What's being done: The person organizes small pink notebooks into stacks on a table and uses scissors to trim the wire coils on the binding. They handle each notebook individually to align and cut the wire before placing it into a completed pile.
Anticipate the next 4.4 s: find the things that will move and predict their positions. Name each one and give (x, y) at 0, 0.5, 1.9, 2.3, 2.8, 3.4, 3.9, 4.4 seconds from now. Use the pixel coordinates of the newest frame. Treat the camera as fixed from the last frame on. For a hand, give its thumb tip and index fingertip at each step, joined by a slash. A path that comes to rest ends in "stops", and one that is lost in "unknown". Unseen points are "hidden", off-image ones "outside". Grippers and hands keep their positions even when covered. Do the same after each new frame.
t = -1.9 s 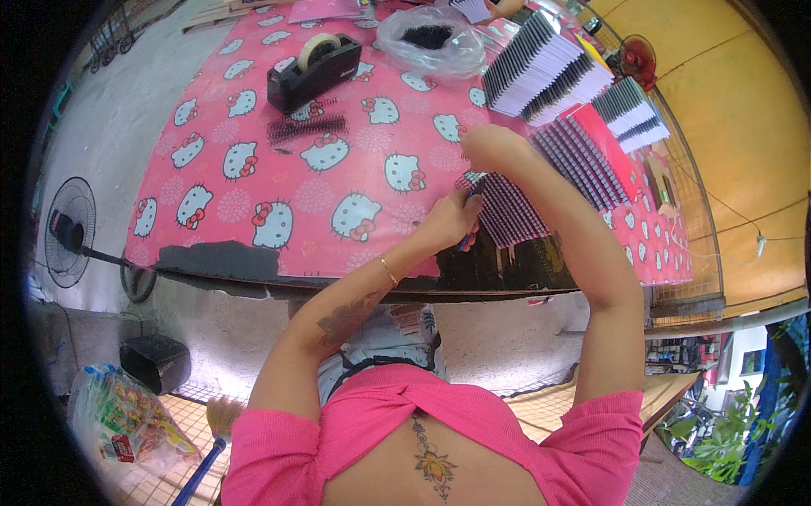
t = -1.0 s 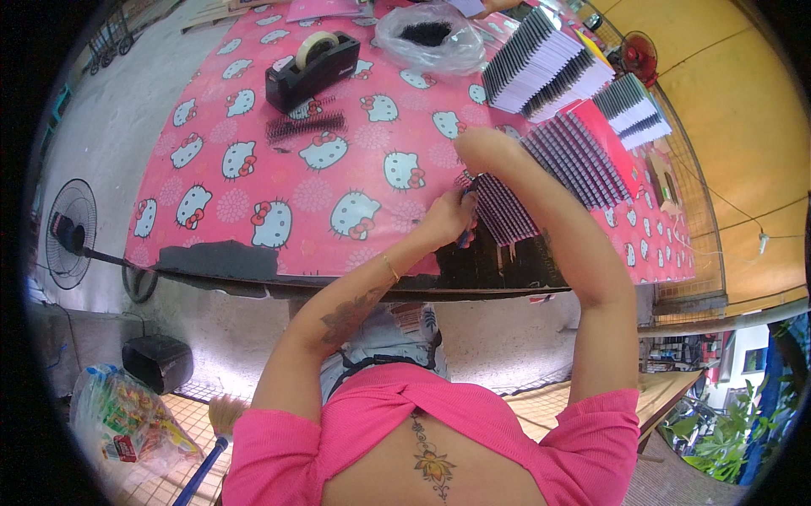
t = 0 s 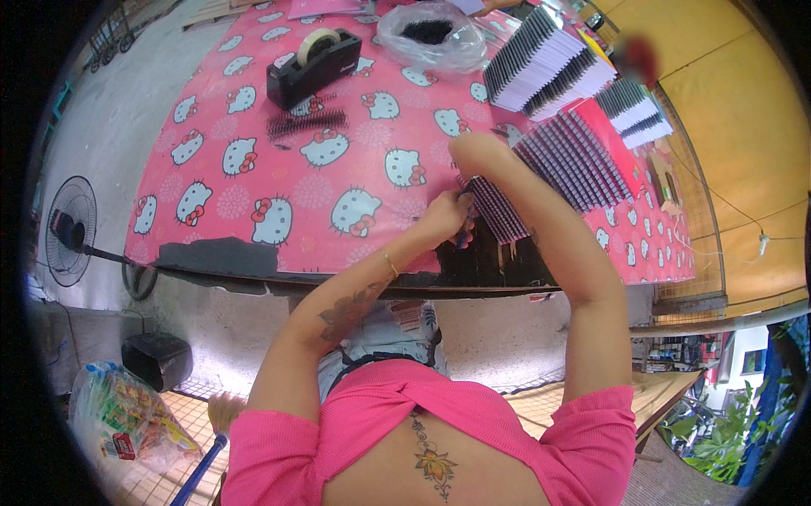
blue-handled wire cutters: (466, 213) (465, 218) (464, 219) (463, 222) (278, 178) (303, 170) (286, 173) (498, 165)
left hand: (471, 194)/(473, 209) (471, 198)/(473, 215) (468, 197)/(474, 215) (472, 201)/(473, 218) (264, 168)/(277, 166) (305, 163)/(307, 165) (279, 167)/(284, 169) (495, 151)/(506, 150)
right hand: (471, 169)/(464, 160) (469, 174)/(465, 168) (464, 172)/(461, 168) (451, 175)/(451, 169) (416, 78)/(410, 77) (497, 49)/(478, 36) outside (578, 113)/(562, 105)

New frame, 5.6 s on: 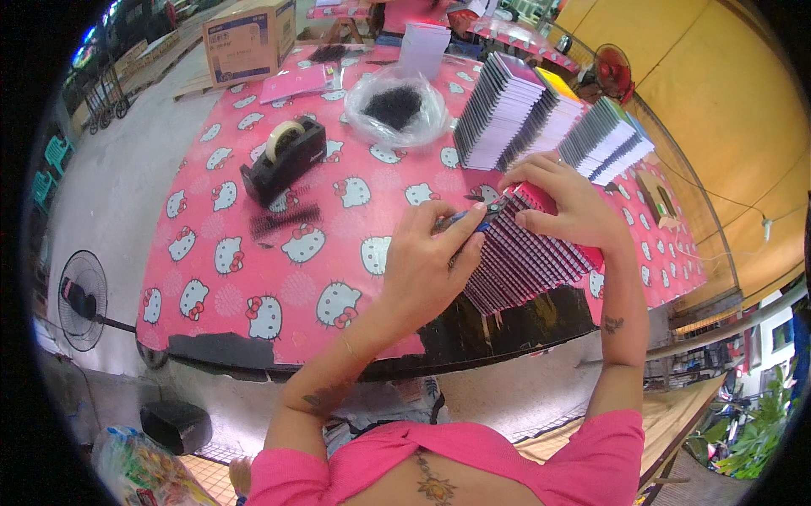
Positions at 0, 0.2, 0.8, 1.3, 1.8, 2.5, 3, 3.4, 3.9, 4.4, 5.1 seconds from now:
blue-handled wire cutters: (479, 218) (476, 246) (455, 244) (343, 283) (343, 283) (347, 279) (483, 251) (471, 232) (480, 255) (470, 260) (468, 263)
left hand: (476, 228)/(472, 198) (462, 232)/(476, 240) (450, 259)/(450, 237) (408, 355)/(404, 340) (380, 378)/(384, 370) (361, 297)/(355, 268) (470, 251)/(486, 241) (475, 249)/(469, 220) (468, 243)/(483, 241) (459, 243)/(473, 240) (456, 249)/(470, 254)
right hand: (525, 220)/(513, 187) (524, 223)/(512, 188) (529, 215)/(517, 182) (531, 199)/(515, 179) (533, 194)/(518, 175) (527, 219)/(506, 175) stops

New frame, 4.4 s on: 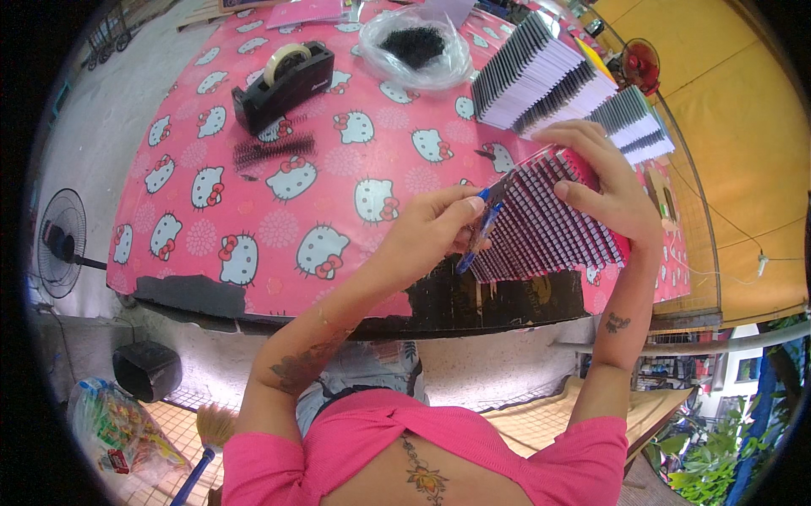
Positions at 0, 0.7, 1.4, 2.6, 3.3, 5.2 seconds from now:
blue-handled wire cutters: (483, 221) (478, 224) (478, 215) (465, 215) (461, 231) (446, 246)
left hand: (476, 200)/(490, 199) (470, 206)/(482, 214) (480, 226)/(485, 210) (465, 219)/(473, 218) (458, 217)/(469, 227) (445, 231)/(451, 241)

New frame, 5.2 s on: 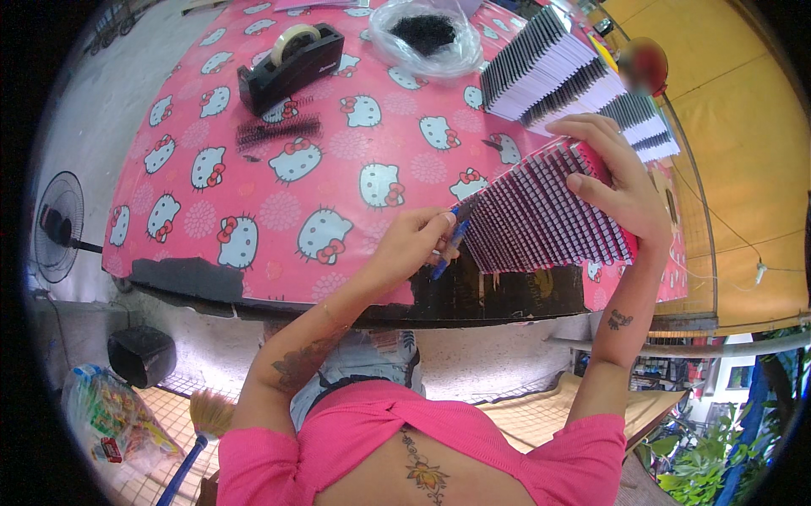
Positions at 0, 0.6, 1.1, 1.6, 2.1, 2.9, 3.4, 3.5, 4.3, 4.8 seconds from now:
blue-handled wire cutters: (451, 235) (453, 213) (448, 222) (448, 224) (446, 238) (444, 236) (445, 237) (442, 220) (440, 242) (443, 227)
left hand: (451, 219)/(457, 230) (457, 222)/(450, 212) (451, 216)/(451, 204) (450, 221)/(452, 216) (445, 217)/(451, 229) (442, 218)/(447, 231) (443, 217)/(450, 230) (444, 222)/(448, 230) (433, 221)/(440, 233) (436, 228)/(436, 231)

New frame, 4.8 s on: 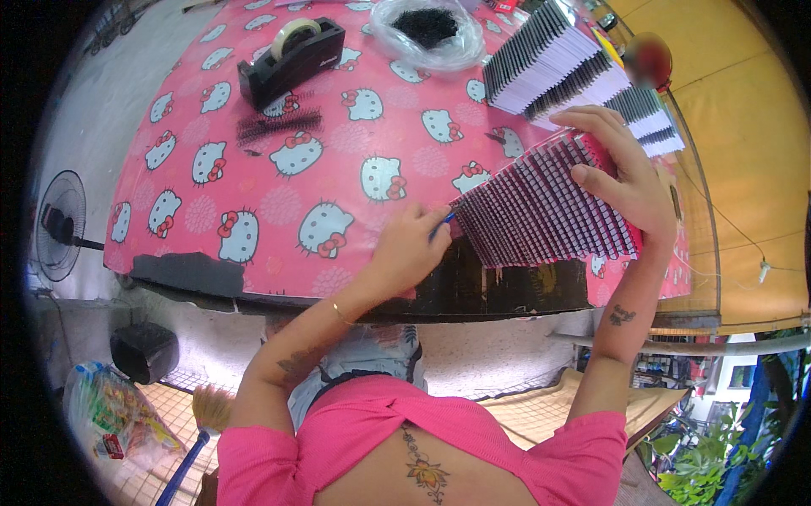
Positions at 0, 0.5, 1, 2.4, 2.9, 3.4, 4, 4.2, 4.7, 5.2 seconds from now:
blue-handled wire cutters: (444, 220) (441, 219) (443, 216) (418, 229) (423, 228) (402, 172) (369, 170) (375, 168) (370, 168) (364, 168)
left hand: (437, 221)/(437, 225) (432, 218)/(431, 232) (435, 217)/(430, 223) (424, 207)/(424, 218) (421, 205)/(420, 221) (405, 187)/(396, 177) (375, 186)/(375, 164) (379, 185)/(381, 164) (378, 185)/(379, 163) (375, 186)/(373, 162)
right hand: (577, 174)/(564, 122) (577, 174)/(564, 121) (577, 173)/(564, 121) (578, 175)/(562, 122) (575, 171)/(562, 123) (715, 117)/(677, 78) unknown

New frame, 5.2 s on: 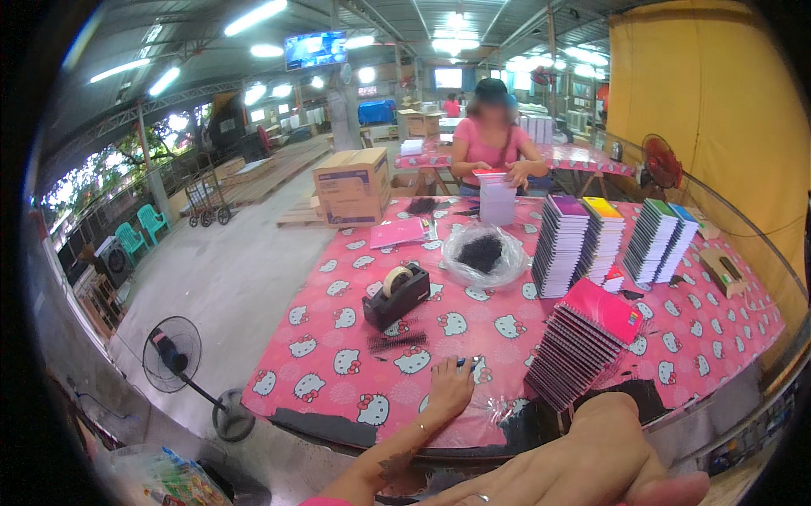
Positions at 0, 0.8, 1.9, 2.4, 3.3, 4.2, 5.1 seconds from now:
blue-handled wire cutters: (464, 363) (472, 364) (465, 367) (465, 367) (460, 368) (525, 343) (526, 346)
stack of pink spiral notebooks: (582, 342) (582, 342) (554, 333) (565, 331) (550, 340) stops
left hand: (473, 376)/(470, 360) (473, 376)/(472, 358) (515, 339)/(535, 347) (513, 354)/(528, 354) (455, 379)/(450, 359) (531, 331)/(539, 335) (531, 337)/(541, 340)
right hand: (712, 454)/outside (736, 469)/outside (557, 394)/(557, 387) (584, 361)/(575, 354) (633, 317)/(634, 299) (510, 299)/(513, 292) (507, 291)/(501, 286)

